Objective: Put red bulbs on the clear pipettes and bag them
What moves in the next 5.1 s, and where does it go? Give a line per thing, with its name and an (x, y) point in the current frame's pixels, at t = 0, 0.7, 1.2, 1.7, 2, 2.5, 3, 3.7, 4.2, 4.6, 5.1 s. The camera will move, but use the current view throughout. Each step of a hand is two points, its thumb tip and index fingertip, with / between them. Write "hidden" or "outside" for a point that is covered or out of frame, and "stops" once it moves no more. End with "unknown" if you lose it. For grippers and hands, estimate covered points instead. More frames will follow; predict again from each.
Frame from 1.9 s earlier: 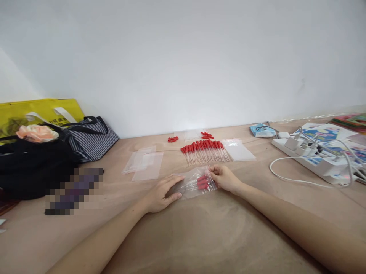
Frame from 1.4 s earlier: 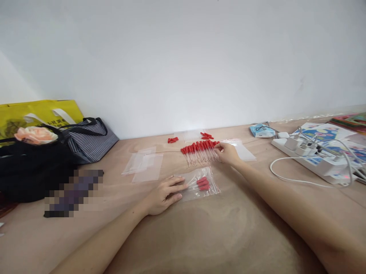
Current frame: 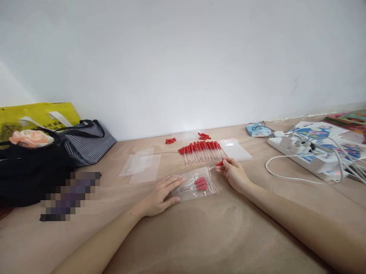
clear zip bag: (194, 184) (192, 185) (193, 184) (194, 183) (194, 184) (193, 185) (192, 185) (190, 185) (193, 185) (190, 190) (178, 198)
clear pipette with red bulb: (214, 167) (194, 180) hidden hidden hidden hidden hidden hidden hidden hidden hidden
clear pipette with red bulb: hidden hidden (222, 152) (218, 150) (224, 152) (204, 171) (193, 179) hidden hidden hidden hidden
right hand: (222, 159)/(224, 160) (201, 174)/(205, 176) (218, 147)/(217, 146) (212, 140)/(212, 142) (228, 141)/(228, 144) (215, 164)/(217, 164) (203, 172)/(202, 173) (203, 183)/(205, 184) (205, 186)/(206, 168) (204, 181)/(204, 170) (201, 182)/(200, 174)

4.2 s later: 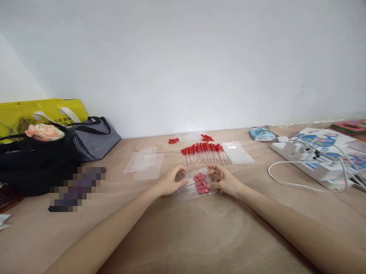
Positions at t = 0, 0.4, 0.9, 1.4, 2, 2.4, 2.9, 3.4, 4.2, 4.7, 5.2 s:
clear zip bag: (194, 184) (192, 189) (180, 196) (163, 163) stops
clear zip bag: (149, 167) (149, 167) (149, 167) (147, 166) (146, 166) (156, 167) (189, 189) (187, 188) (192, 186) (191, 188) (190, 188)
clear pipette with red bulb: hidden hidden hidden hidden hidden hidden hidden hidden hidden (197, 154) (204, 149)
left hand: (188, 181)/(188, 173) (195, 184)/(190, 177) (189, 187)/(185, 181) (164, 156)/(157, 152) (146, 161)/(139, 155) (154, 156)/(153, 149) (185, 197)/(191, 181) (186, 203)/(190, 184) (180, 199)/(185, 182) (179, 204)/(184, 183) (177, 201)/(184, 184)
right hand: (206, 186)/(208, 169) (206, 182)/(206, 170) (202, 182)/(202, 174) (203, 183)/(202, 176) (203, 184)/(201, 177) (203, 184)/(201, 177) (209, 183)/(207, 184) (207, 205)/(198, 196) (204, 170)/(207, 175) (192, 147)/(194, 146) (209, 140)/(210, 137)

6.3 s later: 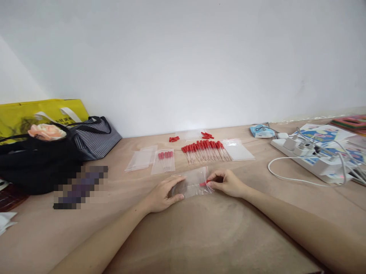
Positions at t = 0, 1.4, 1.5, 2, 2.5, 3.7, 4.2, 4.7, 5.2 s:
clear pipette with red bulb: hidden (223, 159) (224, 161) (205, 174) (197, 181) hidden hidden hidden hidden
clear pipette with red bulb: hidden hidden hidden hidden hidden (226, 153) (225, 151) (218, 157) (209, 166)
left hand: (183, 196)/(186, 179) (178, 189)/(183, 185) (178, 190)/(183, 185) (181, 194)/(182, 186) (181, 193)/(184, 183) (181, 195)/(184, 183) (181, 195)/(183, 184) (181, 195)/(184, 182) (181, 195)/(182, 180)
right hand: (208, 185)/(209, 184) (226, 149)/(228, 144) (227, 155)/(230, 150) (210, 171)/(213, 169) (207, 184)/(205, 178) (223, 151)/(221, 151) (219, 145)/(218, 144) unknown

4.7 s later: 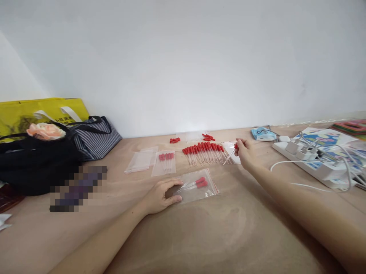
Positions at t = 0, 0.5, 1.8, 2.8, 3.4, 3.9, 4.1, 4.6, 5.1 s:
clear pipette with red bulb: (220, 159) (210, 168) (196, 179) hidden hidden hidden hidden hidden hidden
clear pipette with red bulb: hidden hidden hidden (224, 152) (215, 168) (199, 179) (195, 180) hidden hidden

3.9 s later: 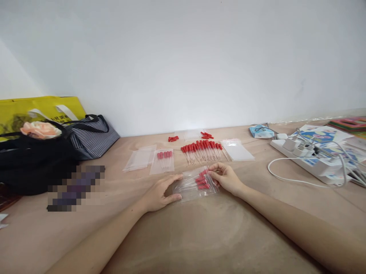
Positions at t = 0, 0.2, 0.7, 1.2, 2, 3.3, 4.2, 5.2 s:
clear zip bag: (196, 184) (194, 183) (196, 184) (195, 184) (197, 184) (195, 185) (187, 187) (161, 161)
clear pipette with red bulb: hidden hidden hidden (223, 151) (212, 167) (191, 179) hidden hidden
left hand: (181, 196)/(184, 178) (181, 196)/(185, 178) (181, 196)/(186, 183) (180, 197)/(186, 184) (181, 196)/(185, 179) (180, 184)/(183, 185) (198, 179)/(195, 172) (136, 158)/(129, 156)
right hand: (207, 173)/(210, 172) (204, 175)/(203, 175) (215, 163)/(213, 163) (219, 151)/(220, 143) (218, 162)/(221, 161) (206, 182)/(213, 187) (206, 174)/(207, 175) (208, 175)/(207, 173)

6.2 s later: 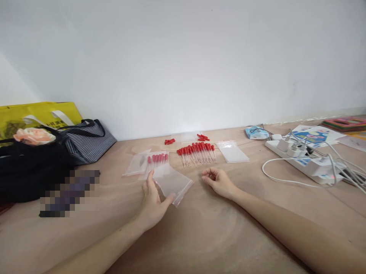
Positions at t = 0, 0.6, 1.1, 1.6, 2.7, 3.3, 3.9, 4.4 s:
clear zip bag: (170, 183) (175, 187) (182, 188) stops
left hand: (171, 193)/(154, 169) (194, 195)/(185, 173) unknown
right hand: (203, 178)/(202, 176) (205, 190)/(202, 188) (204, 193)/(199, 191) (206, 193)/(202, 193) (208, 197)/(204, 197) (209, 198)/(204, 197) (205, 204)/(196, 190) (207, 200)/(202, 184)

